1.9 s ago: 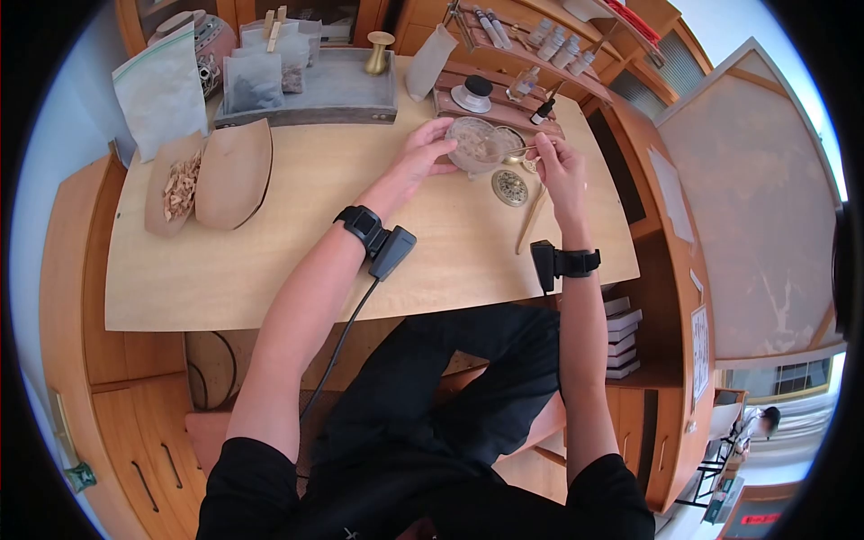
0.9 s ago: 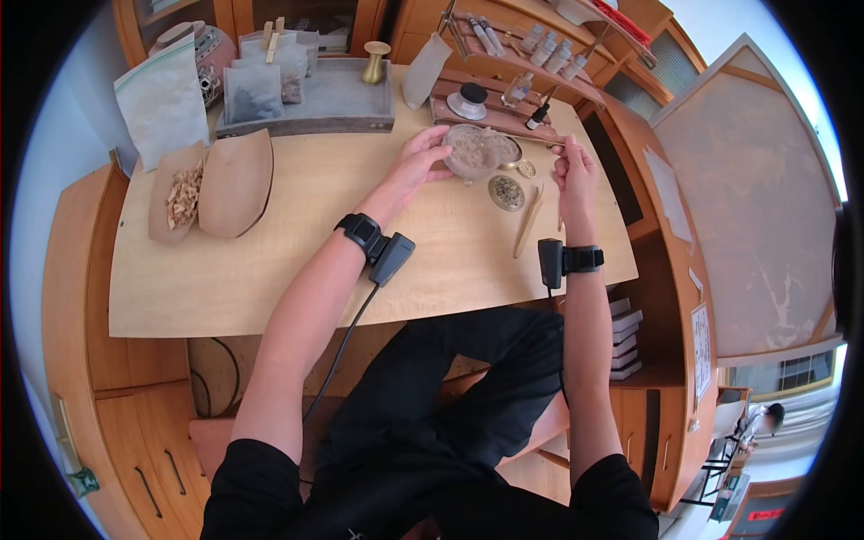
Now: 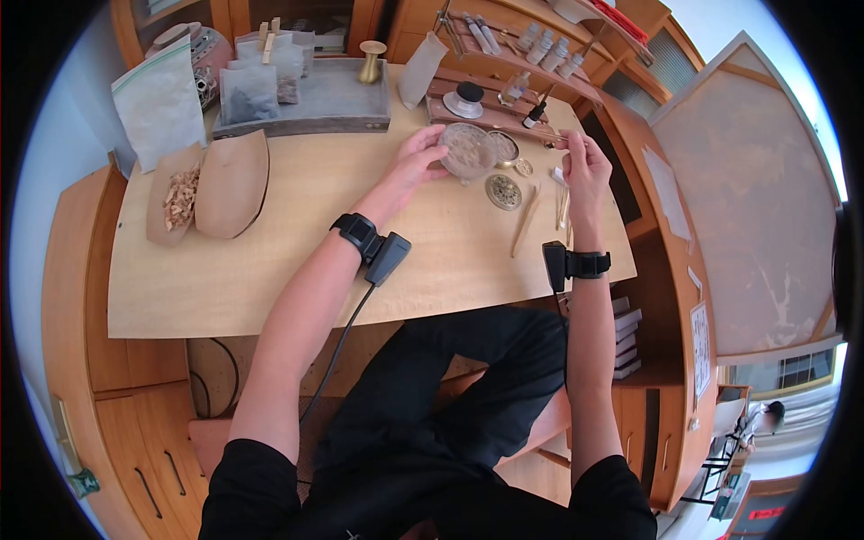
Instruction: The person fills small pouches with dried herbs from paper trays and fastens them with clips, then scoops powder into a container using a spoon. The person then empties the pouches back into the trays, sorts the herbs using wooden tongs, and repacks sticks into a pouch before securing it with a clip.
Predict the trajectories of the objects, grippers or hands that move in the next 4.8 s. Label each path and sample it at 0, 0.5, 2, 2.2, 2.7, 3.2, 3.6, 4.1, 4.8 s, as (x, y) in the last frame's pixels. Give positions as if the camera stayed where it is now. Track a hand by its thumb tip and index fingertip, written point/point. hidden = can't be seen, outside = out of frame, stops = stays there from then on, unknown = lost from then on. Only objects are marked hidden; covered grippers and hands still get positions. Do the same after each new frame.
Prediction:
long thin brass spoon: (543, 140) (498, 155) (540, 150) (543, 143) (493, 150) (506, 155) (511, 151) (507, 156) (514, 149)
right hand: (574, 135)/(560, 134) (523, 147)/(511, 151) (567, 151)/(555, 151) (573, 143)/(560, 141) (515, 146)/(503, 147) (536, 151)/(520, 154) (539, 149)/(524, 151) (537, 152)/(522, 153) (548, 147)/(533, 148)

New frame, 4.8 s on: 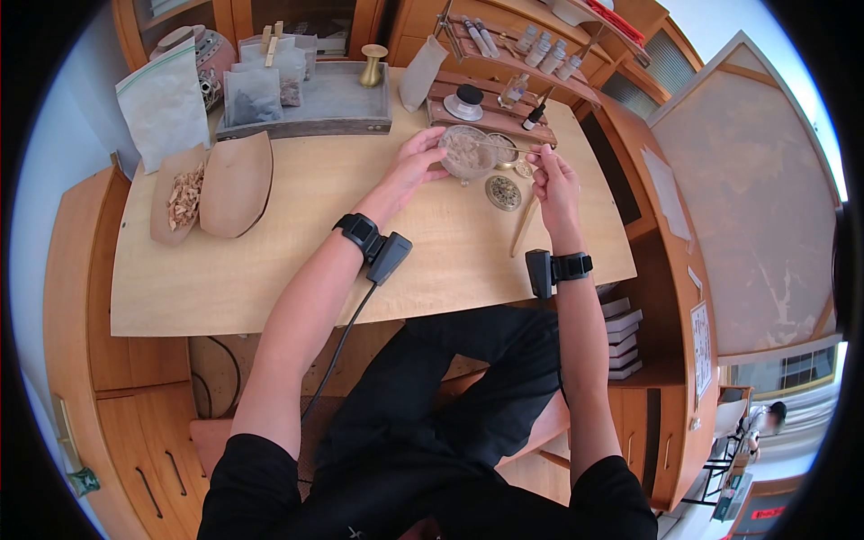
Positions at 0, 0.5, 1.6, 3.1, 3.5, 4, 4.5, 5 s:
long thin brass spoon: (513, 150) (535, 145) (536, 156) (515, 149) (537, 147) (536, 143) (491, 154) (500, 159)
right hand: (547, 147)/(531, 149) (570, 149)/(556, 149) (560, 154)/(550, 158) (550, 149)/(535, 149) (574, 152)/(562, 150) (561, 147)/(551, 146) (513, 152)/(504, 152) (528, 155)/(514, 158)

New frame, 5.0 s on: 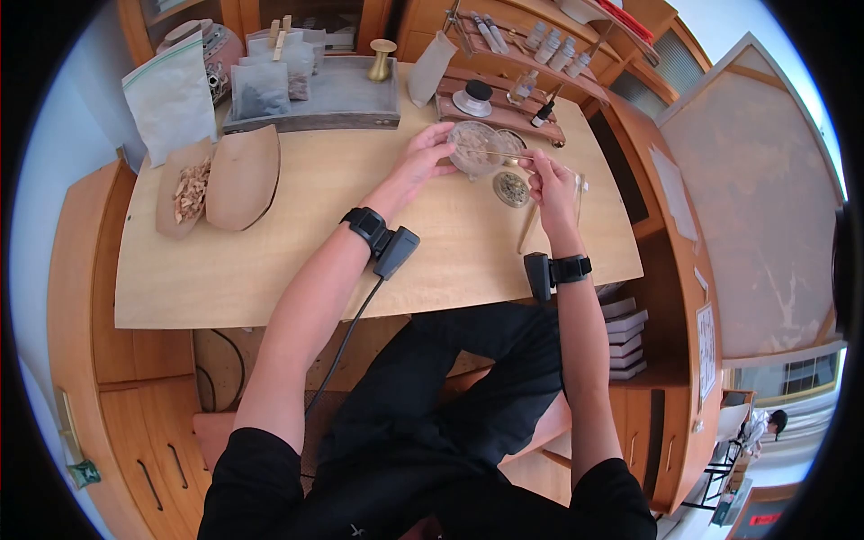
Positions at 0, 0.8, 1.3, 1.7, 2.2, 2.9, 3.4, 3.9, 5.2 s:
long thin brass spoon: (509, 155) (547, 144) (546, 137) (506, 156) (519, 151) (548, 155) (539, 140) (510, 161) (531, 140)
right hand: (537, 152)/(522, 154) (583, 150)/(570, 148) (575, 142)/(562, 137) (530, 149)/(518, 153) (552, 151)/(538, 151) (579, 158)/(568, 157) (562, 142)/(549, 141) (539, 154)/(525, 157) (568, 147)/(554, 145)

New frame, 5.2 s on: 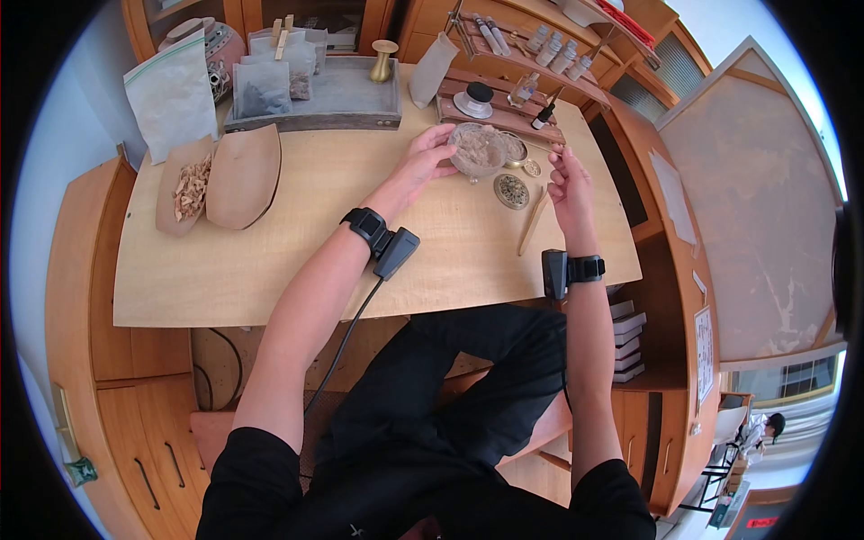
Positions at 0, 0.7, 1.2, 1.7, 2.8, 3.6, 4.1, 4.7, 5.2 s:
long thin brass spoon: (532, 142) (545, 143) (502, 157) (515, 157) (544, 141) (509, 161) (520, 152) (544, 142) (543, 145)
right hand: (568, 150)/(554, 148) (571, 152)/(561, 150) (528, 153)/(516, 154) (547, 156)/(531, 157) (576, 153)/(565, 149) (540, 154)/(525, 158) (555, 153)/(540, 152) (577, 147)/(563, 144) (572, 152)/(561, 149)

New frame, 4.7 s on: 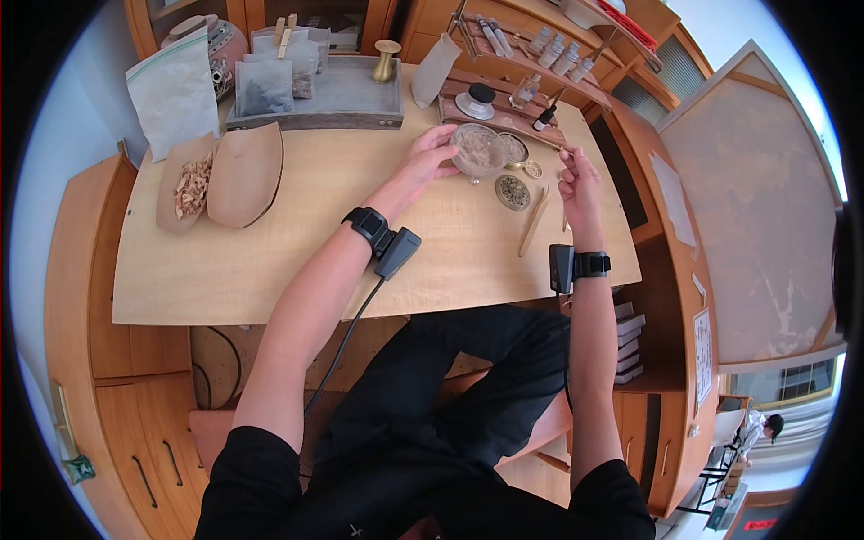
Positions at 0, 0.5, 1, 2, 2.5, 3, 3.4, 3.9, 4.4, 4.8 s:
long thin brass spoon: (545, 143) (544, 147) (546, 155) (523, 162) (512, 166) (523, 151) (546, 147) (545, 163) (547, 156) (563, 154)
right hand: (578, 149)/(565, 146) (573, 154)/(562, 151) (572, 157)/(561, 156) (546, 156)/(534, 157) (537, 157)/(523, 160) (556, 155)/(542, 153) (580, 160)/(568, 157) (572, 163)/(560, 161) (576, 160)/(564, 159) (598, 166)/(585, 162)

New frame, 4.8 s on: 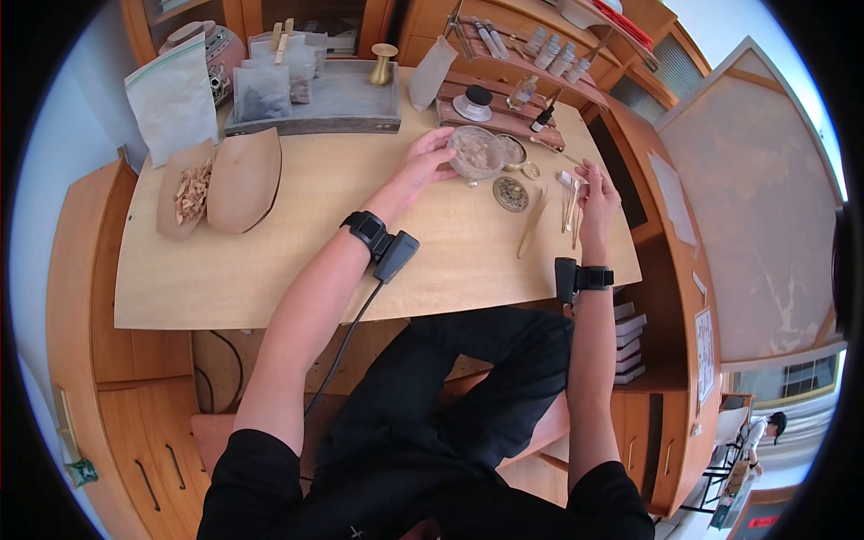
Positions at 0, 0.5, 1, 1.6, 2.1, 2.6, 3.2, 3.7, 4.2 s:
long thin brass spoon: (560, 155) (581, 192) (564, 207) stops
round perforated brass lid: (510, 194) (510, 194) (510, 194) (510, 194) (510, 194) (508, 194) (515, 147) stops
right hand: (595, 166)/(583, 162) (586, 196)/(588, 191) (556, 227)/(560, 212) (555, 230)/(555, 214) (538, 198)/(539, 186) (516, 192)/(519, 187) (528, 143)/(530, 140) (518, 145)/(522, 142) (519, 143)/(523, 142)

